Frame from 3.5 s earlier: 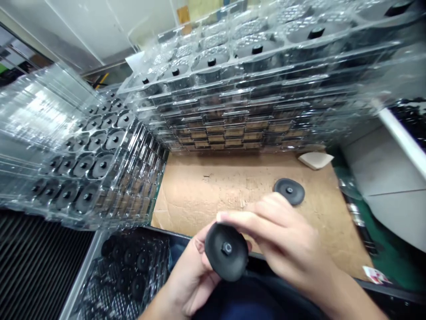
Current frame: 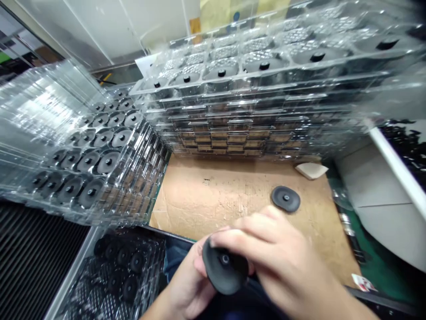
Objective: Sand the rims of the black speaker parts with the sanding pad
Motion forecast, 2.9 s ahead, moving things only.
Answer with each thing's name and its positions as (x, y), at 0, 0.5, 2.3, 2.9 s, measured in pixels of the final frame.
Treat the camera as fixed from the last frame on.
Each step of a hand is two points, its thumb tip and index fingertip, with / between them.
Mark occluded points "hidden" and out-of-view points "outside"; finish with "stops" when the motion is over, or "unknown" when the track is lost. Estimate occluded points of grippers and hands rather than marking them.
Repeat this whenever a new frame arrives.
black oval speaker part: (225, 265) (215, 246) (225, 269) (220, 257)
cream triangular sanding pad: (194, 256) (184, 272) (210, 230) (227, 212)
left hand: (228, 263)/(243, 247) (209, 257)/(226, 245) (226, 261)/(231, 240) (220, 291)/(194, 211)
right hand: (236, 256)/(214, 252) (232, 240)/(224, 223) (241, 240)/(217, 233) (249, 239)/(238, 229)

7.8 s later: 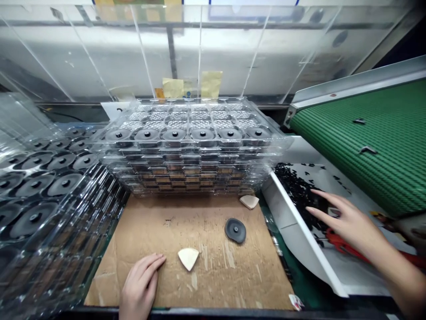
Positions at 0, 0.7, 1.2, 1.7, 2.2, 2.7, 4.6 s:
black oval speaker part: (321, 208) (170, 301) (142, 289) (137, 269) (144, 266) (144, 266) outside
cream triangular sanding pad: (188, 258) (188, 258) (188, 258) (186, 252) (152, 270) (157, 274) hidden
left hand: (155, 270)/(163, 261) outside/(164, 269) (125, 294)/(149, 266) (128, 275)/(133, 257) (141, 270)/(137, 257) (137, 270)/(138, 256) outside/(200, 298)
right hand: (310, 204)/(308, 193) outside/(182, 283) (154, 313)/(165, 260) (188, 254)/(186, 246) (153, 265)/(148, 270) (162, 260)/(157, 266) (202, 295)/(181, 297)

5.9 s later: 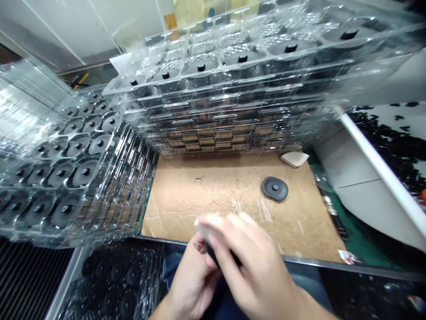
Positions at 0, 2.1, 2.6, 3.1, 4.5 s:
black oval speaker part: (221, 253) hidden hidden (214, 248) (200, 221)
cream triangular sanding pad: (208, 234) hidden (226, 231) (202, 220) (240, 231)
right hand: (227, 245)/(207, 232) (230, 261)/(212, 261) (229, 245)/(207, 241) (224, 230)/(200, 221) (238, 229)/(229, 224)

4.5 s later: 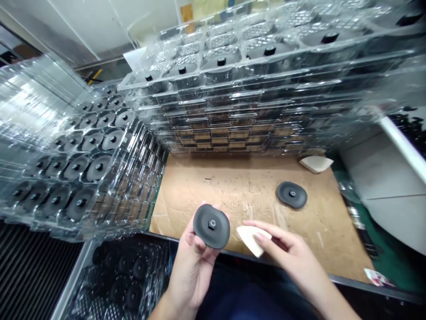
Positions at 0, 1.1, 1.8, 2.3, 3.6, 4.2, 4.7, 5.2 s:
black oval speaker part: (212, 226) (233, 256) (220, 233) (233, 247) (229, 262) (226, 252) (224, 246) (229, 260)
cream triangular sanding pad: (252, 238) (257, 268) (263, 240) (223, 255) hidden (208, 262) (238, 215) (223, 242)
left hand: (201, 236)/(203, 207) (236, 271)/(230, 229) (212, 241)/(213, 211) (229, 249)/(224, 220) (240, 275)/(236, 235) unknown
right hand: (251, 236)/(240, 230) (270, 269)/(242, 257) (264, 247)/(251, 238) (251, 264)/(228, 245) (247, 236)/(235, 234) (239, 280)/(209, 272) (243, 223)/(227, 215) (244, 242)/(228, 226)

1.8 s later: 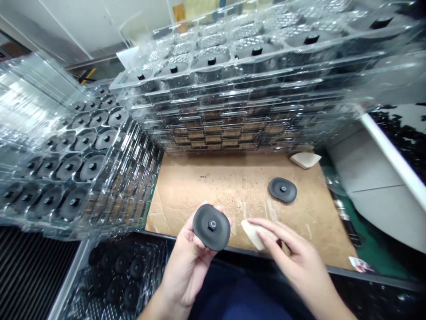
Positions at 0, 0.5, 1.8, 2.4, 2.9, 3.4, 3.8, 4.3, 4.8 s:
black oval speaker part: (212, 227) (224, 240) (219, 253) (217, 245) (216, 239) (220, 252) (215, 241) (217, 257) (214, 290)
cream triangular sanding pad: (254, 234) (213, 246) hidden (198, 254) (229, 209) (213, 235) (204, 260) (239, 262) hidden
left hand: (203, 234)/(205, 207) (220, 242)/(217, 215) (228, 264)/(227, 228) unknown
right hand: (255, 239)/(243, 232) (238, 254)/(217, 237) (239, 230)/(228, 229) (226, 267)/(199, 262) (234, 217)/(219, 210) (233, 234)/(218, 219) (224, 255)/(203, 241) (246, 266)/(221, 251) (215, 262)/(192, 250)

